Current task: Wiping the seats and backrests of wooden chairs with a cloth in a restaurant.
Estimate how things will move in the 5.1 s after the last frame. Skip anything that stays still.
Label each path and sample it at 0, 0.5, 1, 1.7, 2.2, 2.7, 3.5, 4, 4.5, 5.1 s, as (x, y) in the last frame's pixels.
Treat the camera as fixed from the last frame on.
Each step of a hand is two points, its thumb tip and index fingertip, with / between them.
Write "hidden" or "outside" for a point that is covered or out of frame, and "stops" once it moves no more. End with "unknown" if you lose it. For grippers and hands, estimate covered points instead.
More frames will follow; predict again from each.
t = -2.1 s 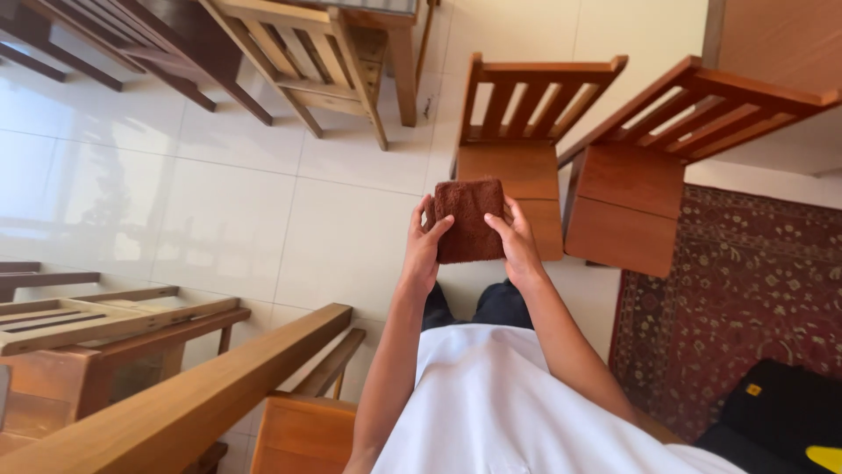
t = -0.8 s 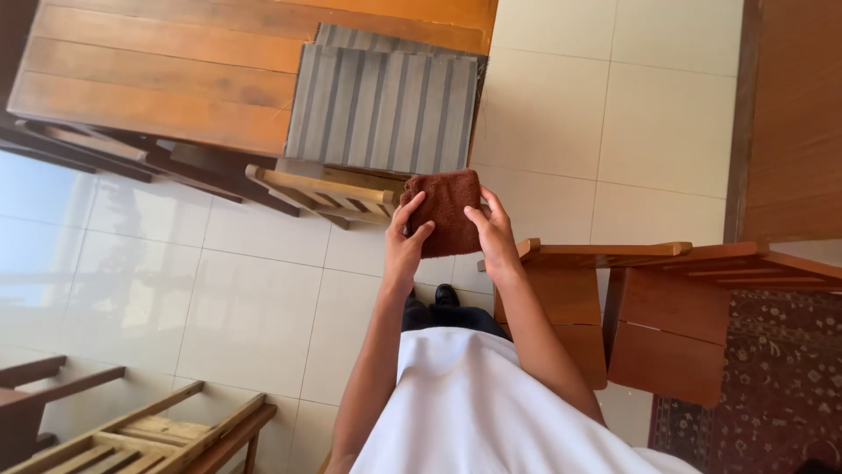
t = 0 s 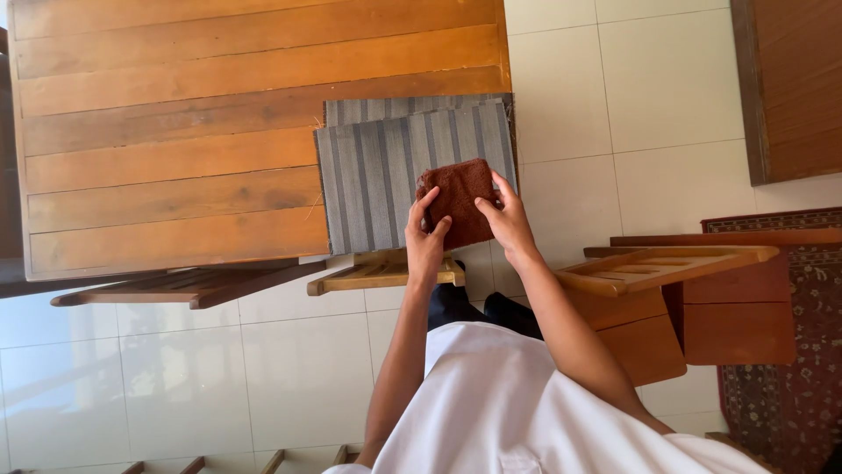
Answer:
folded brown cloth: (458, 203) (442, 196) stops
left hand: (449, 219)/(439, 187) (434, 211)/(428, 191) (557, 214)/(565, 197) (751, 388)/(785, 371) (787, 415)/(815, 412) (819, 398)/(841, 402) (778, 398)/(795, 407) (779, 324)/(791, 338) (752, 311)/(759, 323) (756, 294)/(759, 311)
right hand: (477, 199)/(488, 170) (477, 196)/(481, 177) (594, 227)/(596, 212) (773, 411)/(782, 400) (779, 432)/(794, 427) (809, 414)/(832, 417) (786, 414)/(793, 417) (797, 335)/(798, 344) (762, 321)/(767, 330) (756, 305)/(759, 317)

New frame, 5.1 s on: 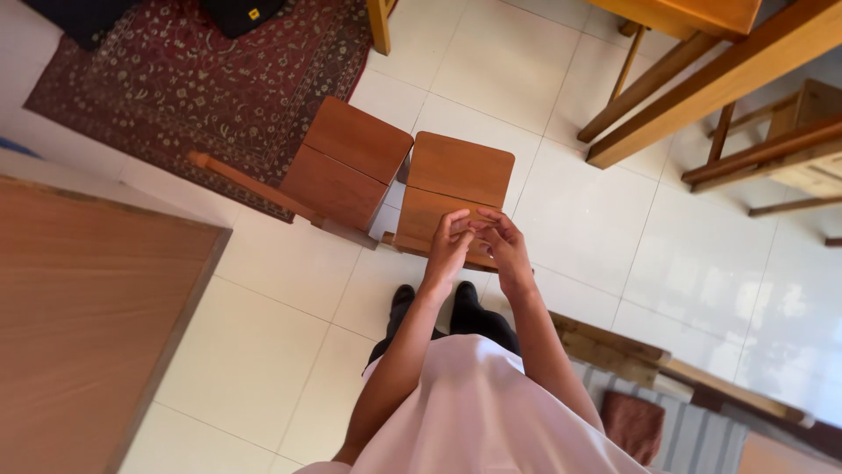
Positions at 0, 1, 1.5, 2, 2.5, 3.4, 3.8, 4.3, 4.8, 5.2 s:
light brown wooden chair with slatted back: (450, 204) (450, 204) (450, 204) (450, 204) (455, 210) (455, 202) (491, 200) (507, 195) (503, 187) (519, 164)
left hand: (471, 232)/(467, 212) (462, 253)/(458, 235) (440, 239)/(434, 229) (427, 239)/(413, 256) (436, 237)/(418, 244) (438, 239)/(434, 234) (472, 231)/(463, 224) (467, 210)/(465, 213) (478, 217)/(466, 203) (494, 196)/(481, 185)
right hand: (484, 227)/(479, 213) (480, 250)/(478, 234) (474, 257)/(477, 243) (493, 257)/(496, 276) (496, 256)/(492, 253) (498, 251)/(497, 247) (529, 254)/(525, 252) (556, 237)/(538, 241) (542, 244)/(537, 243) (558, 223)/(553, 221)

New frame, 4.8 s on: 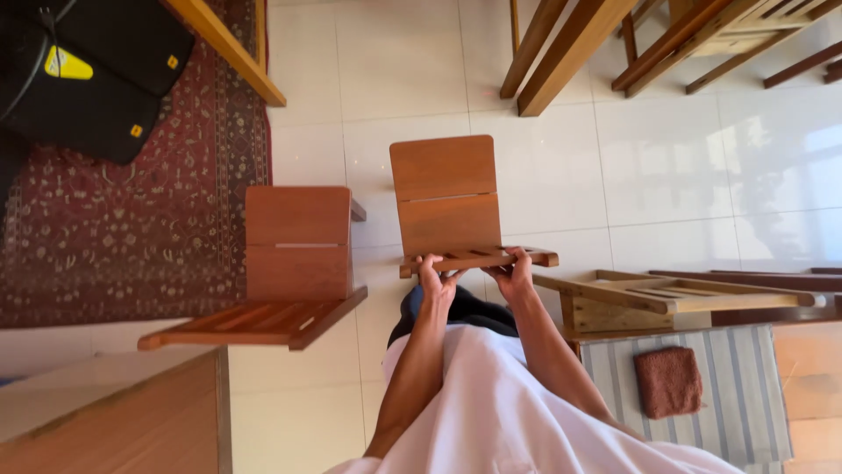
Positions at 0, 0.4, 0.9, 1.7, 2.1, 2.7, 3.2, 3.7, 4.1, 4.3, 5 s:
light brown wooden chair with slatted back: (449, 213) (454, 181) (476, 114) (480, 46) (475, 46) (472, 75) (472, 74) (467, 76) (463, 61) (467, 53) (499, 3)
left hand: (439, 258)/(422, 245) (444, 229)/(428, 220) (455, 154)/(451, 153) (452, 71)/(452, 76) (449, 62)/(450, 73) (450, 109)/(448, 111) (446, 100)/(446, 108) (456, 109)/(451, 106) (459, 89)/(458, 90) (463, 80)/(463, 82) outside/(482, 2)
right hand: (510, 250)/(505, 249) (515, 222)/(510, 220) (526, 150)/(520, 151) (525, 69)/(522, 71) (523, 60)/(519, 65) (520, 105)/(512, 106) (524, 110)/(521, 112) (514, 115)/(514, 110) (520, 89)/(518, 90) (524, 82)/(523, 81) outside

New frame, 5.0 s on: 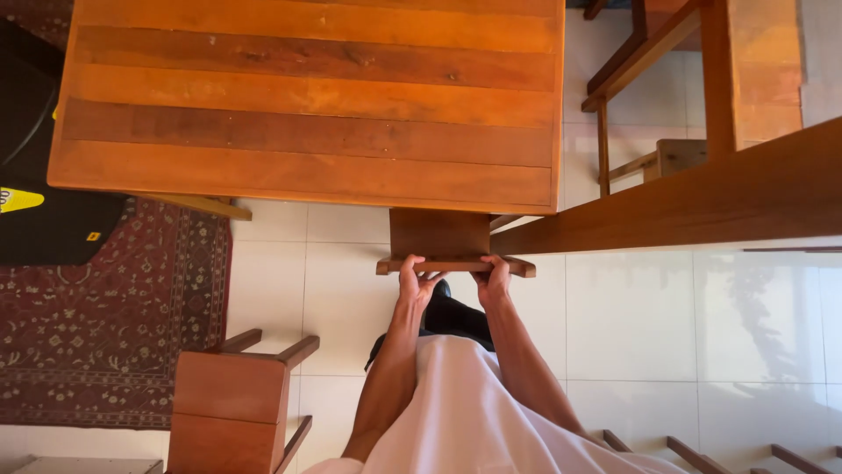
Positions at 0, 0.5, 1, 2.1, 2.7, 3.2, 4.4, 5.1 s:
light brown wooden chair with slatted back: (443, 244) (452, 224) (457, 222) (432, 224) stops
left hand: (420, 258)/(421, 252) (421, 204)/(425, 199) (424, 199)/(422, 202) (407, 243)/(400, 229) (362, 282)/(352, 270) (341, 386)/(320, 377) outside outside
right hand: (487, 256)/(485, 255) (489, 211)/(486, 210) (495, 198)/(487, 203) (458, 229)/(460, 228) (394, 262)/(389, 251) (352, 348)/(341, 329) outside outside

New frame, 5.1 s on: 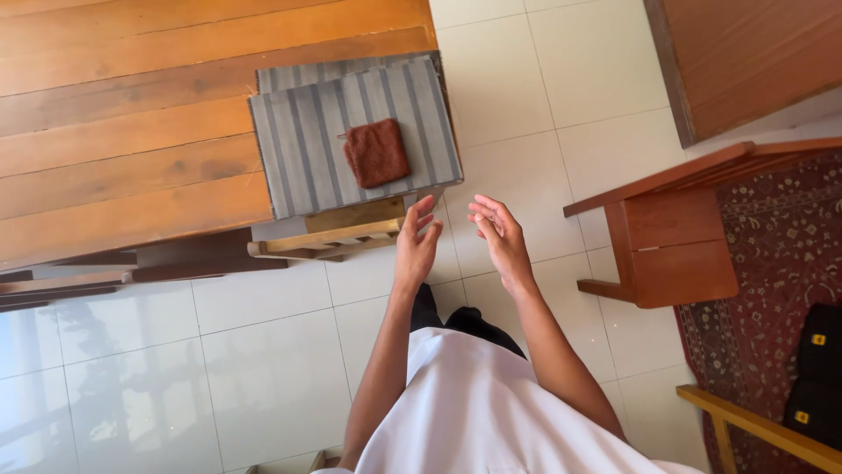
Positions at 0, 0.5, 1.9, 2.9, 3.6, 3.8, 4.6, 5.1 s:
folded brown cloth: (376, 153) (376, 153) (393, 147) (572, 184) (658, 180) (670, 154) (717, 104) (800, 103)
left hand: (438, 221)/(429, 198) (373, 174)/(365, 157) (380, 152)/(383, 151) (566, 170)/(555, 161) (657, 162)/(654, 154) (671, 132)/(666, 126) (719, 80)/(714, 76) (805, 78)/(800, 75)
right hand: (479, 215)/(476, 196) (420, 157)/(419, 143) (406, 149)/(412, 132) (604, 196)/(605, 182) (680, 196)/(690, 190) (690, 171)/(702, 164) (734, 121)/(745, 118) (816, 120)/(830, 117)

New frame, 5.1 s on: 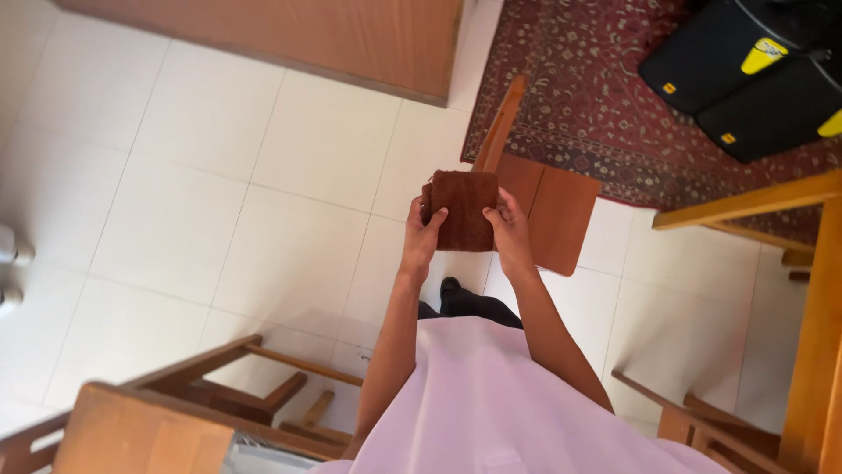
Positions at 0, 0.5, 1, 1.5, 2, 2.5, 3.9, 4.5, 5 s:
folded brown cloth: (463, 211) (465, 182) (473, 189) (495, 187) (506, 166) (502, 157) (486, 169) (477, 271) (476, 222)
reddish wooden chair with slatted back: (533, 198) (533, 198) (533, 198) (533, 198) (533, 198) (532, 203) (517, 207) stops
left hand: (443, 209)/(438, 196) (451, 180)/(450, 163) (466, 180)/(471, 162) (484, 175)/(496, 159) (497, 158)/(516, 142) (479, 147)/(514, 147) (462, 172)/(493, 155) (449, 256)/(489, 262) (453, 212)/(485, 214)
right hand: (487, 209)/(490, 186) (485, 190)/(513, 165) (476, 198)/(492, 186) (461, 194)/(507, 194) (473, 170)/(515, 178) (474, 168)/(508, 172) (459, 177)/(489, 174) (462, 276)/(492, 275) (452, 225)/(486, 225)

